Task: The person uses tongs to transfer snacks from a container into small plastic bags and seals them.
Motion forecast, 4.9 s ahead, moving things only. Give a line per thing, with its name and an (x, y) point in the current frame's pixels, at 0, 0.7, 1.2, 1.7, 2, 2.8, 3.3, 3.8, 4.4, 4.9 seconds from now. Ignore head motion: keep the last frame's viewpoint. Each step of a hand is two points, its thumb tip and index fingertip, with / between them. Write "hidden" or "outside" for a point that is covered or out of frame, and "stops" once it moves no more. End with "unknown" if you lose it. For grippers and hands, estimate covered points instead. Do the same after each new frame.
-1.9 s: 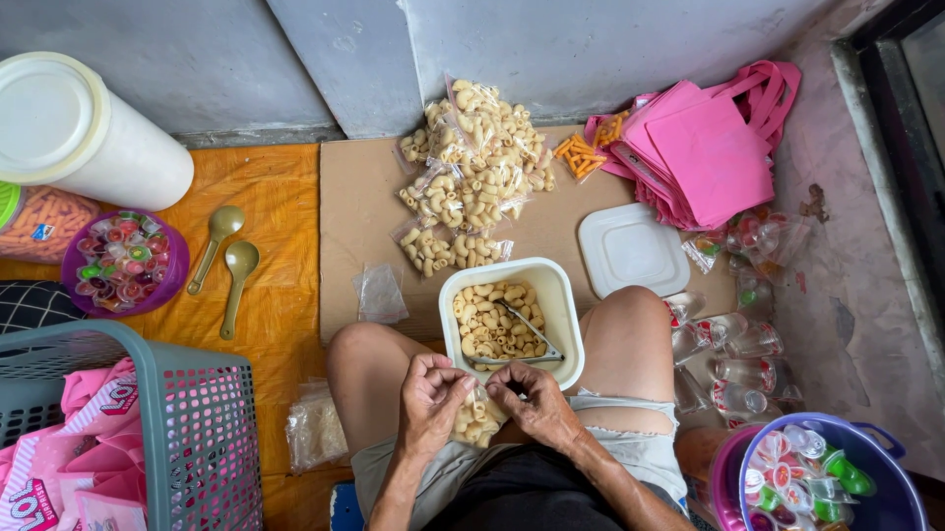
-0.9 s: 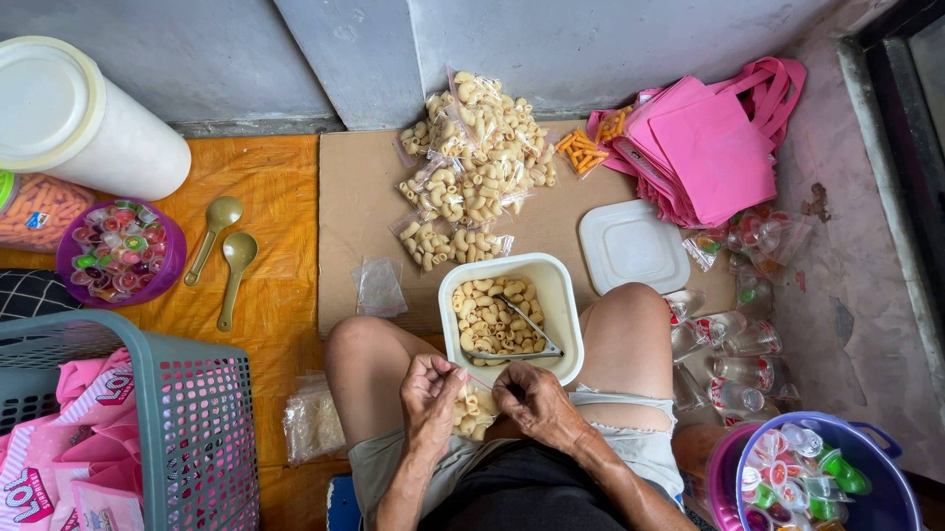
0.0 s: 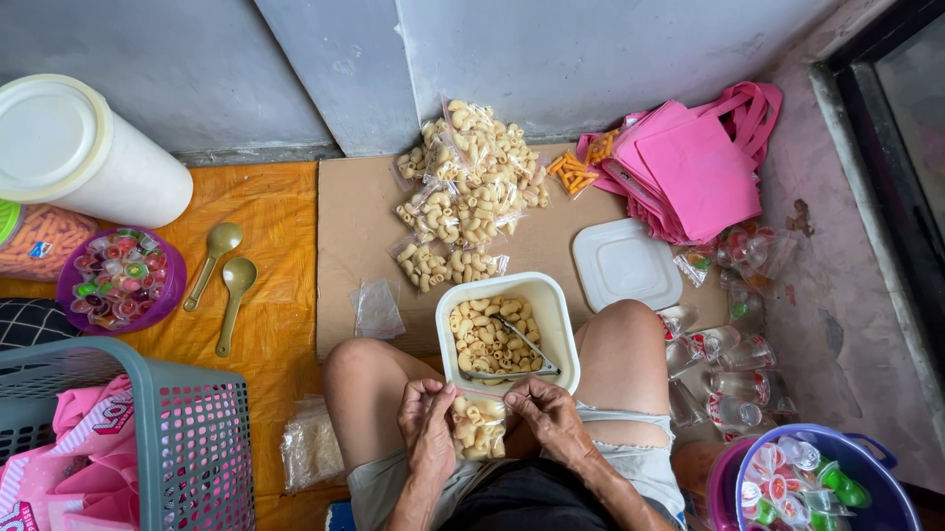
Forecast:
small clear plastic snack bag: (478, 423) (492, 418) (498, 429) (513, 296) (459, 221) stops
metal tongs with black grips: (527, 357) (527, 357) (527, 357) (527, 357) (496, 357) (494, 360) (508, 360) (506, 364) (451, 419) (480, 390)
small clear plastic snack bag: hidden hidden hidden hidden hidden hidden (312, 435) (299, 441) (382, 427) (390, 383)
left hand: (451, 387)/(440, 389) (484, 400)/(469, 385) (486, 403)/(477, 388) (384, 396)/(377, 385) (323, 401)/(323, 395) (307, 457)/(277, 460) (310, 449)/(289, 452) (271, 466)/(266, 461) (369, 419)/(363, 408) (346, 398)/(379, 367)
right hand: (507, 397)/(509, 409) (500, 401)/(493, 395) (502, 399)/(503, 406) (562, 287)/(547, 286) (501, 352)/(507, 317) (513, 371)/(520, 371) (540, 381)/(544, 368) (533, 395)/(540, 369) (494, 433)/(482, 420) (523, 416)/(509, 404)

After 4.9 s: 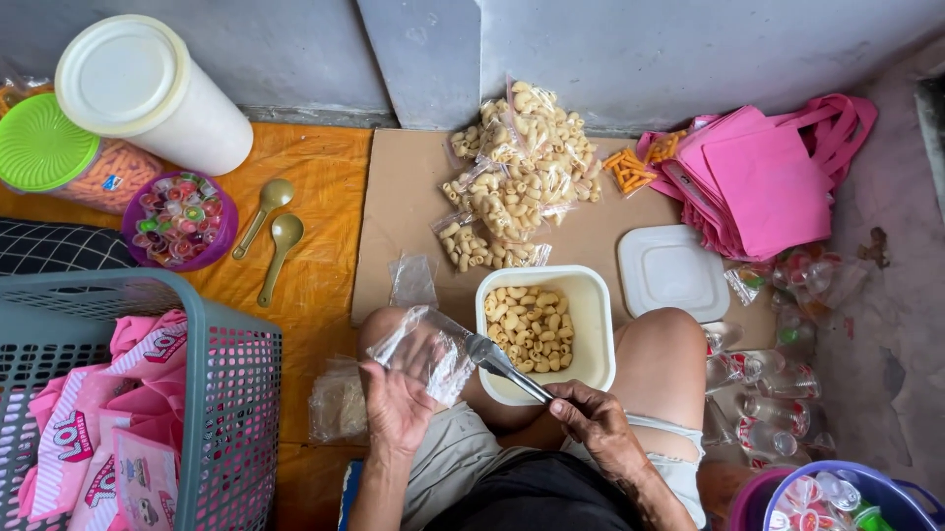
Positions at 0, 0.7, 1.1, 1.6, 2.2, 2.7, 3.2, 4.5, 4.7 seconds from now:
metal tongs with black grips: (512, 373) (568, 364) (555, 377) (569, 378) (570, 375) (575, 375) (574, 373) (538, 334) (529, 331)
small clear plastic snack bag: (424, 353) (437, 319) (456, 326) (468, 329) (470, 326) (497, 325) (543, 346) (440, 328) (441, 334)
left hand: (381, 360)/(415, 335) (453, 321)/(450, 321) (479, 330)/(472, 323) (483, 321)/(479, 321) (495, 324)/(485, 320) (530, 341)/(514, 328) (547, 343)/(543, 320) (437, 317)/(443, 314) (436, 321)/(444, 319)
right hand: (552, 404)/(539, 392) (590, 404)/(598, 372) (575, 409)/(579, 382) (592, 411)/(589, 389) (596, 408)/(592, 391) (593, 406)/(593, 383) (582, 405)/(588, 374) (565, 347)/(561, 338) (553, 346)/(549, 340)

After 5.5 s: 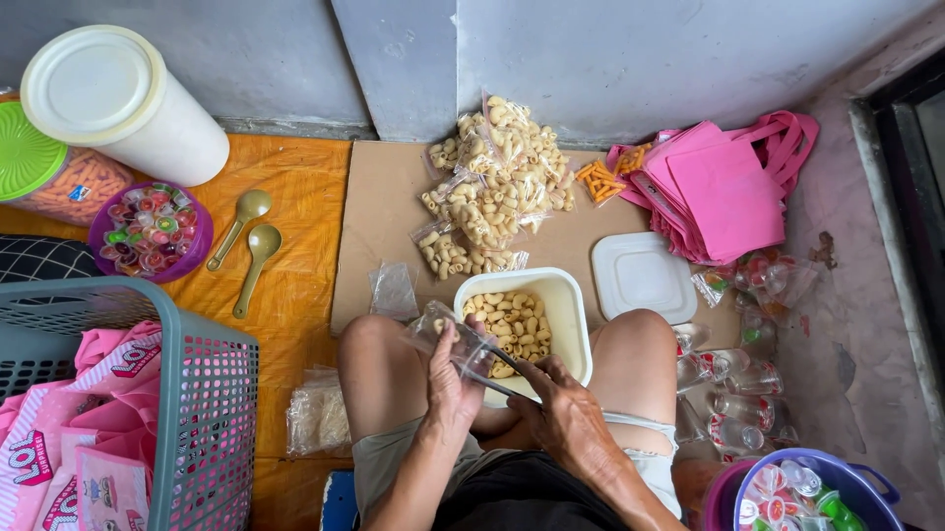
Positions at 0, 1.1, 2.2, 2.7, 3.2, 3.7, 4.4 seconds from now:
metal tongs with black grips: (496, 369) (537, 344) (494, 379) (524, 337) (519, 336) (507, 368) (505, 362)
small clear plastic snack bag: (449, 339) (426, 331) (439, 341) (407, 339) (420, 333) (429, 333) (457, 329)
left hand: (448, 321)/(452, 315) (424, 312)/(428, 313) (429, 329)/(445, 312) (430, 337)/(408, 312) (391, 323)/(422, 319) (437, 321)/(439, 318) (476, 329)/(485, 318)
right hand: (518, 400)/(519, 361) (559, 348)/(569, 356) (509, 404)/(503, 370) (535, 357)/(540, 341) (546, 349)/(545, 352) (534, 391)/(530, 364) (522, 388)/(525, 354)

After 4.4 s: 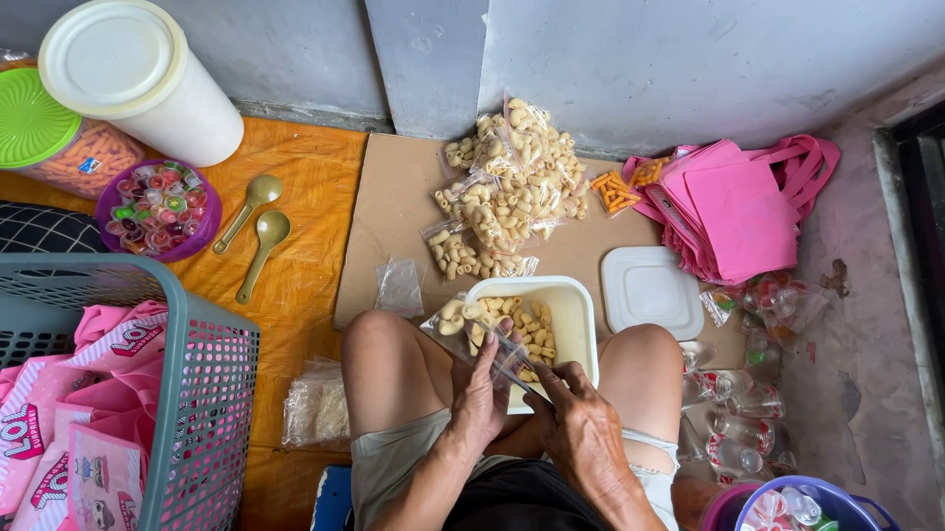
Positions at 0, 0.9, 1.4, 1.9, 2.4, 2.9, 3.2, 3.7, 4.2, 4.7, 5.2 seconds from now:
metal tongs with black grips: (517, 369) (545, 379) (539, 373) (515, 378) (510, 378) (522, 326) (512, 325) (562, 369) (524, 370) (532, 381) (543, 360)
small clear plastic snack bag: (470, 332) (425, 331) (425, 333) (454, 342) (442, 337) (425, 330) (432, 334) (435, 332) (455, 329) (462, 330) (419, 321)
left hand: (490, 334)/(498, 323) (445, 323)/(443, 320) (435, 320)/(441, 320) (467, 333)/(477, 323) (454, 328)/(455, 318) (451, 334)/(445, 320) (439, 330)/(444, 326) (418, 314)/(441, 313) (431, 306)/(467, 309) (470, 325)/(485, 313) (411, 318)/(434, 309)
right hand: (533, 396)/(537, 363) (572, 391)/(567, 375) (555, 385)/(564, 376) (538, 406)/(535, 367) (534, 412)/(533, 367) (535, 340)/(535, 334) (524, 344)/(529, 342) (582, 395)/(578, 374) (551, 411)/(559, 364) (552, 411)/(553, 375) (557, 380)/(561, 356)

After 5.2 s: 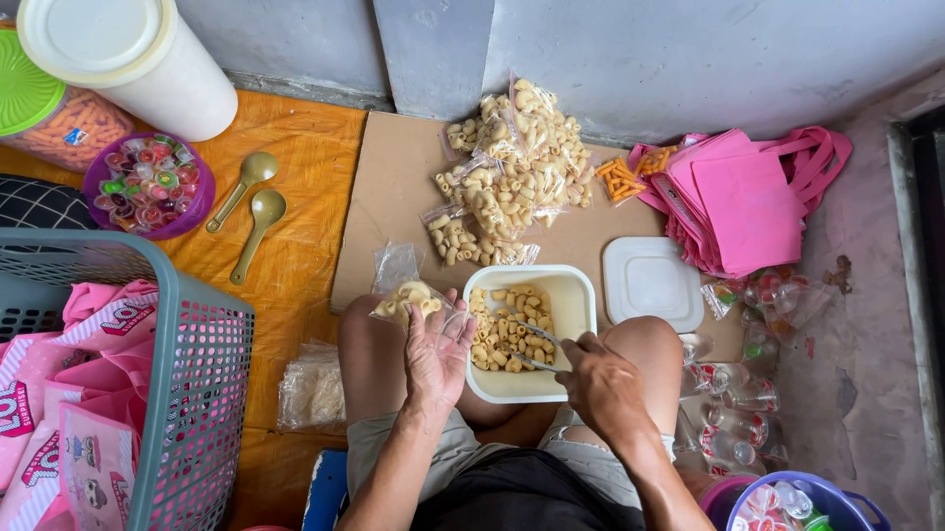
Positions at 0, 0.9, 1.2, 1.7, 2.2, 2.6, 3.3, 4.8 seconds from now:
metal tongs with black grips: (543, 351) (534, 352) (519, 375) (524, 371) (537, 363) (537, 359) (500, 360) (507, 366)
small clear plastic snack bag: (418, 310) (411, 314) (443, 310) (461, 318) (422, 316) (416, 319) (430, 320) (431, 312)
left hand: (410, 306)/(434, 297) (402, 310)/(437, 301) (438, 310)/(455, 298) (472, 327)/(479, 309) (432, 311)/(438, 308) (416, 310)/(431, 306) (434, 313)/(438, 306) (445, 314)/(450, 300)
right hand: (558, 372)/(562, 348) (555, 383)/(556, 360) (544, 409)/(544, 373) (537, 396)/(536, 364) (549, 377)/(560, 366) (556, 380)/(564, 364) (527, 390)/(524, 355) (532, 400)/(534, 362)

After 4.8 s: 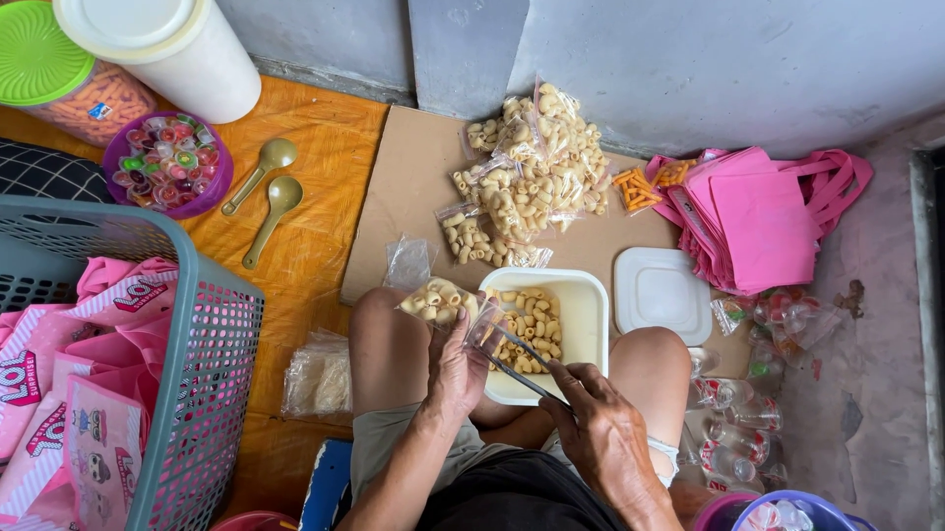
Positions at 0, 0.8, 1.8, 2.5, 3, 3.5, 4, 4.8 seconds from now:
metal tongs with black grips: (524, 367) (521, 349) (531, 338) (537, 368) (552, 366) (517, 368) (512, 366) (541, 371)
small clear plastic snack bag: (449, 308) (433, 312) (429, 313) (431, 313) (429, 317) (444, 309) (427, 309) (451, 312)
left hand: (464, 312)/(469, 298) (448, 314)/(450, 301) (435, 312)/(443, 304) (432, 310)/(447, 299) (426, 312)/(444, 304) (431, 302)/(464, 293) (437, 310)/(450, 294) (488, 334)/(471, 304)
right hand: (548, 404)/(551, 365) (530, 366)/(545, 365) (549, 352)/(551, 355) (552, 380)/(560, 384) (562, 383)/(570, 375) (534, 402)/(538, 360) (536, 405)/(537, 365) (541, 390)/(569, 350)

